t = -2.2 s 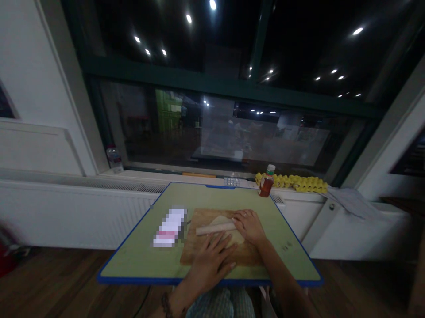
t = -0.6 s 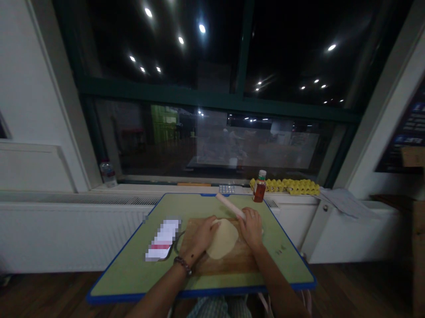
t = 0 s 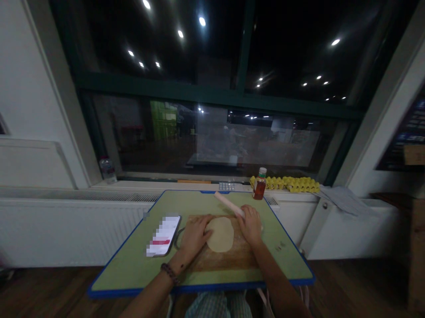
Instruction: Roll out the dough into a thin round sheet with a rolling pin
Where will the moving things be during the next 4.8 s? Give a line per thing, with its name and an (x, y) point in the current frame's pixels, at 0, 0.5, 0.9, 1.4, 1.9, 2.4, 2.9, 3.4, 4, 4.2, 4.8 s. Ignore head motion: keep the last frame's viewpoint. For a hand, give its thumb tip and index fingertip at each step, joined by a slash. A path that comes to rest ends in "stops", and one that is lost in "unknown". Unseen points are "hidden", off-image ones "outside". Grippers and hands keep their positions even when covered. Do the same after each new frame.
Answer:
wooden rolling pin: (238, 211) (236, 213) (233, 216) (222, 238) (222, 240) (222, 245) (222, 246) (221, 239) (220, 235) stops
left hand: (212, 230)/(213, 219) (224, 249)/(220, 229) (221, 246)/(215, 225) (210, 228)/(206, 218) (217, 228)/(212, 217) (212, 236)/(214, 220) (213, 236)/(216, 221) (212, 226)/(213, 213) (212, 221)/(210, 210) (215, 225)/(211, 213) (216, 223)/(212, 213)
right hand: (238, 213)/(240, 211) (236, 215)/(238, 213) (233, 218)/(235, 214) (229, 243)/(228, 239) (233, 224)/(231, 219) (235, 236)/(232, 222) (234, 237)/(232, 222) (231, 226)/(230, 215) (231, 221)/(232, 210) (230, 223)/(231, 213) (229, 221)/(230, 213)

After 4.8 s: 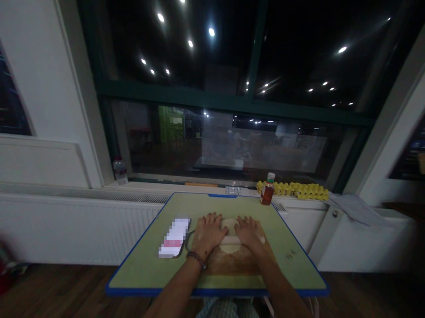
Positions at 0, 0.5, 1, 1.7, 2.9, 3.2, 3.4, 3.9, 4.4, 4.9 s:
wooden rolling pin: (230, 239) (232, 248) (231, 245) (234, 252) (261, 223) stops
left hand: (225, 227)/(221, 216) (228, 239)/(226, 227) (228, 232)/(225, 219) (228, 246)/(230, 229) (239, 259)/(234, 232) (235, 254)/(231, 242) (234, 255)/(230, 244) (236, 255)/(241, 237) (238, 238)/(237, 221) (232, 233)/(226, 219)
right hand: (238, 225)/(239, 217) (241, 238)/(238, 226) (238, 230)/(236, 221) (246, 258)/(241, 248) (258, 229)/(256, 232) (258, 230)/(256, 233) (258, 229)/(256, 234) (254, 231)/(255, 229) stops

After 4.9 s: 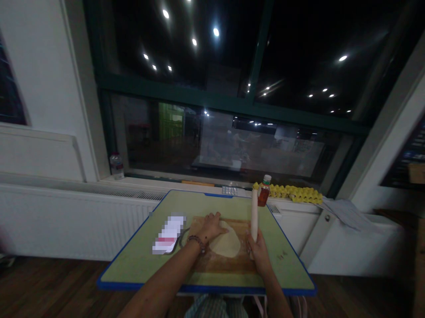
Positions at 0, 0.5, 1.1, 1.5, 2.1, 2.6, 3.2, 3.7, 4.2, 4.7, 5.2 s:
wooden rolling pin: (254, 223) (254, 224) (230, 246) (222, 243) (221, 247) (222, 254) (221, 253) (221, 254) (221, 245) (222, 255) (220, 243)
left hand: (226, 232)/(221, 218) (216, 222)/(213, 226) (193, 221)/(193, 221) (216, 228)/(215, 222) (210, 226)/(211, 215) (213, 233)/(216, 222) (214, 236)/(216, 224) (214, 240)/(218, 229) (214, 224)/(214, 215) (215, 245)/(220, 234) (213, 226)/(213, 218)
right hand: (247, 231)/(248, 231) (252, 230)/(248, 233) (241, 252)/(236, 243) (233, 247)/(228, 241) (236, 236)/(234, 227) (235, 244)/(231, 234) (233, 246)/(229, 234) (233, 248)/(228, 235) (232, 232)/(230, 224) (232, 249)/(228, 236) (231, 230)/(228, 222)

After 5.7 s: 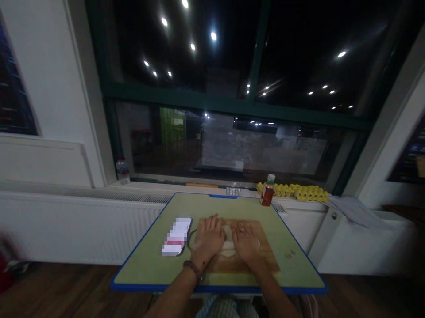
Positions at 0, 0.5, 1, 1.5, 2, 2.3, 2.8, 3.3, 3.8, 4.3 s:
wooden rolling pin: (227, 246) (225, 238) (227, 241) (226, 243) (226, 238) (225, 234) (224, 228) (228, 249) (244, 226) (252, 225)
left hand: (221, 229)/(221, 221) (218, 220)/(216, 213) (221, 221)/(220, 213) (222, 227)/(221, 221) (220, 218)/(218, 210) (219, 216)/(217, 208) (219, 219)/(216, 214) (223, 241)/(221, 230) (208, 231)/(209, 226) (217, 240)/(212, 233)
right hand: (235, 231)/(232, 226) (232, 223)/(230, 216) (233, 226)/(230, 219) (234, 232)/(231, 224) (231, 223)/(228, 217) (228, 218)/(228, 213) (227, 216)/(226, 213) (239, 254)/(234, 241) (253, 233)/(250, 225) (257, 232)/(257, 228)

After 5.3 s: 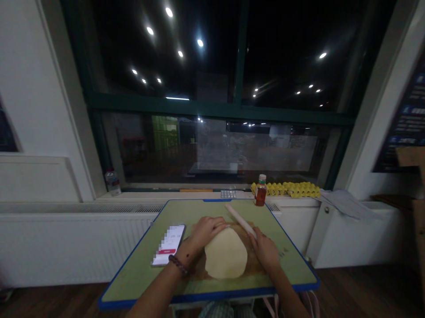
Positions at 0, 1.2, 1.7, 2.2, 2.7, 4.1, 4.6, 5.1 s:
wooden rolling pin: (248, 228) (248, 229) (247, 232) (244, 229) (250, 234) (247, 238) (245, 239) (236, 235)
left hand: (227, 225)/(225, 232) (223, 236)/(221, 235) (224, 245)/(221, 234) (225, 247)/(226, 243) (226, 248)/(226, 244) (225, 247)/(226, 245) (225, 247)/(226, 245) (221, 243)/(223, 244)
right hand: (251, 234)/(252, 230) (252, 235)/(253, 230) (248, 236)/(251, 232) (247, 233)/(245, 229) (255, 239)/(251, 229) (255, 243)/(248, 233) (252, 244)/(246, 235) (239, 239)/(235, 230)

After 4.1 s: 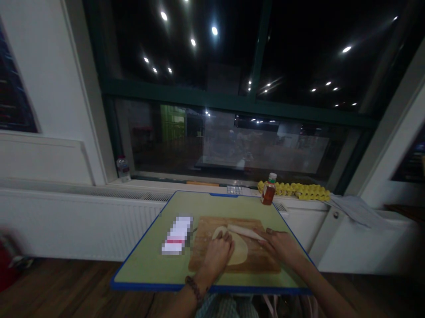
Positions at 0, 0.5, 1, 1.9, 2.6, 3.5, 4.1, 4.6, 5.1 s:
wooden rolling pin: (254, 235) (252, 236) (243, 231) (234, 233) (236, 225) (245, 219) (248, 219) (248, 219) (237, 224)
flat round dough sheet: (229, 246) (229, 246) (229, 246) (230, 248) (230, 248) (228, 238) (224, 234) stops
left hand: (232, 242)/(232, 240) (232, 242)/(232, 240) (227, 237)/(229, 239) (223, 220)/(225, 215) (218, 228)/(213, 214) (221, 225)/(225, 223) (226, 224)/(230, 224) (231, 233)/(232, 223) (233, 265)/(234, 242)
right hand: (262, 241)/(255, 231) (259, 242)/(253, 232) (246, 235)/(242, 226) (245, 231)/(239, 220) (246, 218)/(244, 216) (240, 217)/(242, 216) (244, 215)/(245, 216) (245, 216)/(246, 215) (234, 223)/(234, 221)

